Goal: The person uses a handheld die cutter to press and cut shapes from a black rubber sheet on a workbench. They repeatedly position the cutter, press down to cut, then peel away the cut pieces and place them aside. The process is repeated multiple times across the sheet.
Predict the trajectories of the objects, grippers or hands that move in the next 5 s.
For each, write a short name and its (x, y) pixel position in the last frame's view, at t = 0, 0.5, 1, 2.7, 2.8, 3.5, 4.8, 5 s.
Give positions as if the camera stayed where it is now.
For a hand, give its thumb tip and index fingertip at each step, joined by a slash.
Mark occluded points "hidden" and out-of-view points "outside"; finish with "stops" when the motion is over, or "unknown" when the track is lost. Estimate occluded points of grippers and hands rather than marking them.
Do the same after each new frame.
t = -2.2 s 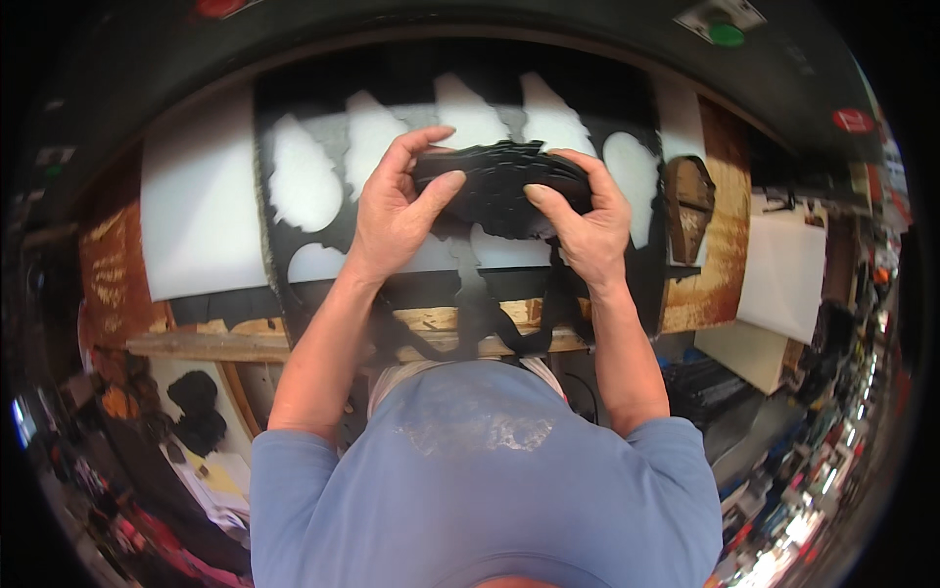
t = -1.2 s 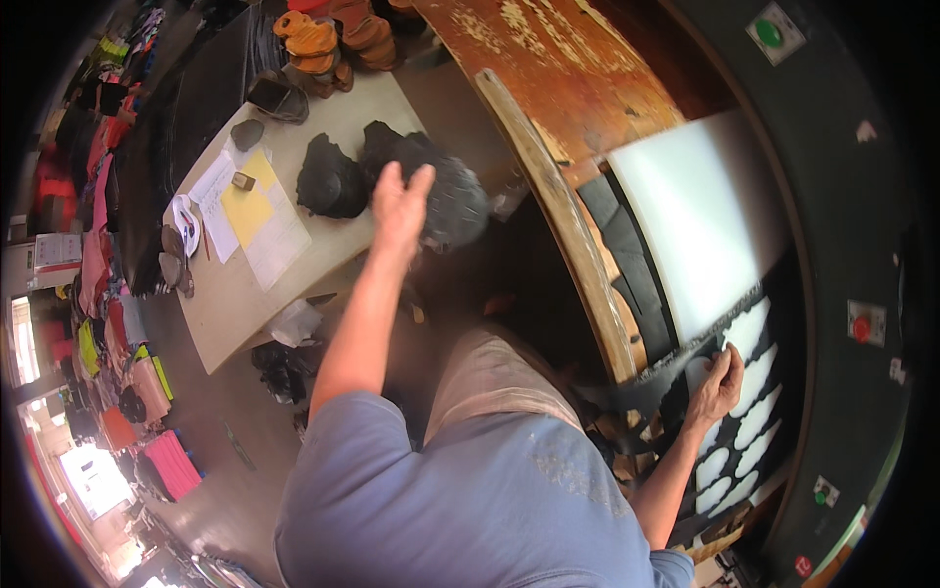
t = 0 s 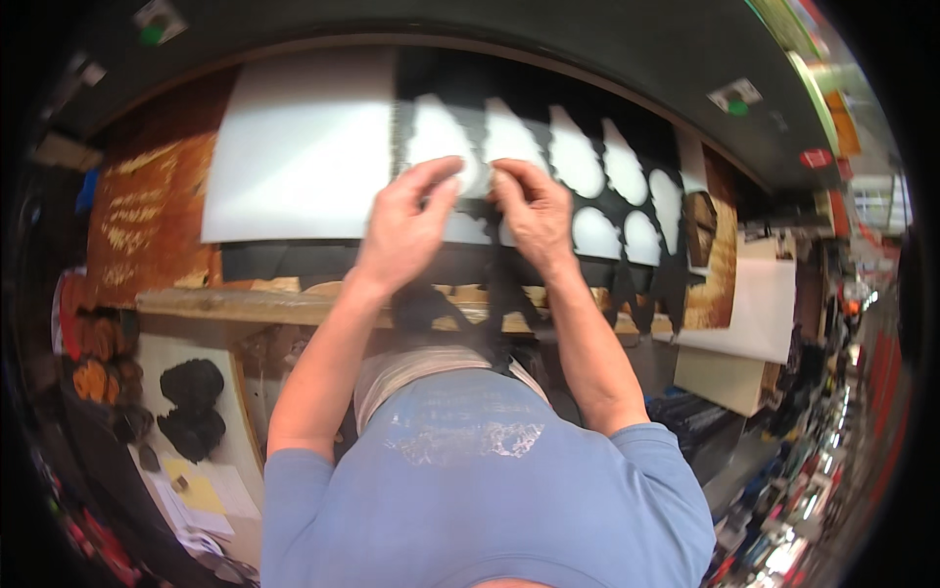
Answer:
metal cutting die marked 245: (701, 229) (695, 212) (701, 212) (450, 121) (449, 122) (439, 128) hidden hidden
black rubber sheet with cutouts: (529, 198) (530, 201) (519, 202) (537, 187) (537, 187) (537, 187) (523, 233) (526, 226)
left hand: (446, 186)/(452, 163) (593, 226)/(595, 197) (582, 246)/(581, 236) (407, 146)/(400, 109) (406, 145)/(398, 108) (379, 177)/(380, 146) (428, 240)/(418, 238) (429, 236)/(424, 226)
right hand: (508, 181)/(504, 171) (675, 221)/(705, 212) (684, 223)/(698, 211) (437, 172)/(457, 119) (435, 174)/(455, 119) (423, 206)/(453, 119) (596, 225)/(595, 231) (586, 222)/(584, 228)

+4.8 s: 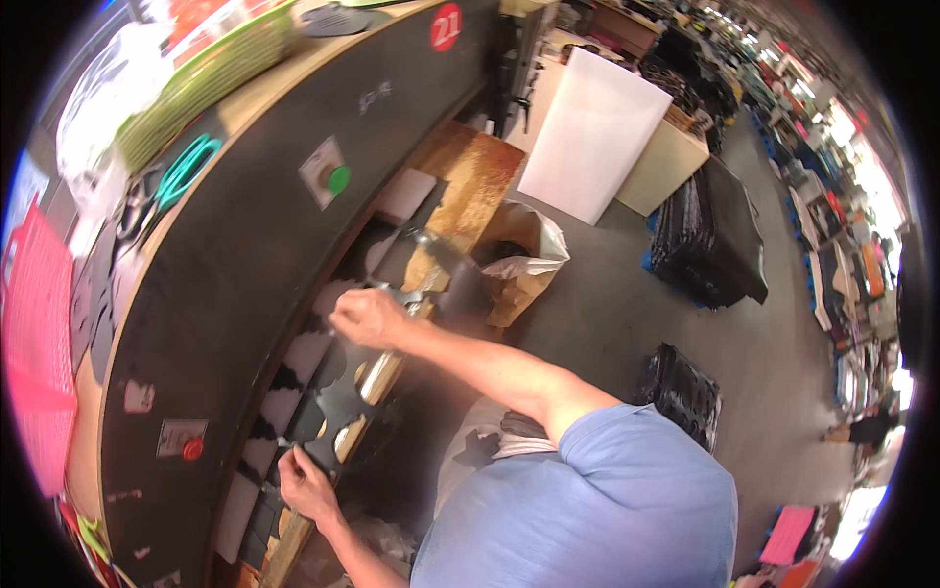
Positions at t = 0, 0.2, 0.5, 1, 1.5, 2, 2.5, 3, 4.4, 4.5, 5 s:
metal cutting die marked 245: hidden hidden hidden hidden hidden hidden (218, 404) (217, 389) (258, 364) hidden hidden
black rubber sheet with cutouts: (331, 375) (318, 374) (309, 371) (287, 390) (271, 397) (299, 394) (362, 363) stops
left hand: (295, 449)/(294, 453) (286, 450)/(278, 449) (329, 384)/(323, 390) (308, 401)/(300, 411) (301, 408)/(292, 420) (344, 395)/(337, 401) (336, 406)/(328, 392) (243, 436)/(217, 421) (326, 444)/(321, 441) (324, 442)/(319, 439) (340, 421)/(338, 423)
right hand: (333, 319)/(344, 318) (324, 330)/(336, 329) (376, 278)/(384, 280) (378, 314)/(377, 308) (373, 316)/(370, 309) (417, 282)/(413, 278) (278, 353)/(266, 329) (242, 416)/(221, 374) (299, 155)/(305, 160) (320, 180)/(325, 184) (368, 302)/(372, 302)

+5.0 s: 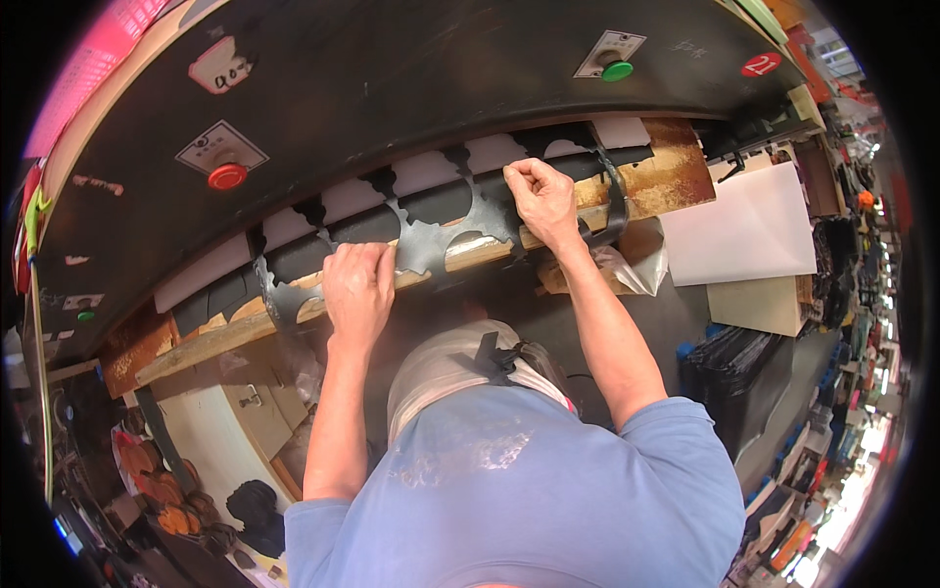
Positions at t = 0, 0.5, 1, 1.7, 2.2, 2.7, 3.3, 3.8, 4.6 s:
metal cutting die marked 245: hidden hidden (350, 104) (419, 88) (429, 102) hidden hidden (397, 103) (501, 106)
left hand: (390, 250)/(386, 252) (399, 262)/(390, 265) (324, 170)/(313, 141) (358, 239)/(364, 232) (391, 255)/(386, 260) (393, 243)/(383, 249) (399, 249)/(388, 258) (356, 142)/(353, 115) (354, 150)/(356, 130)
right hand: (508, 172)/(509, 174) (442, 163)/(446, 149) (351, 147)/(359, 106) (420, 142)/(440, 94) (557, 16)/(561, 17) (514, 178)/(518, 176) (527, 176)/(527, 177) (384, 149)/(397, 100) (512, 160)/(510, 121)

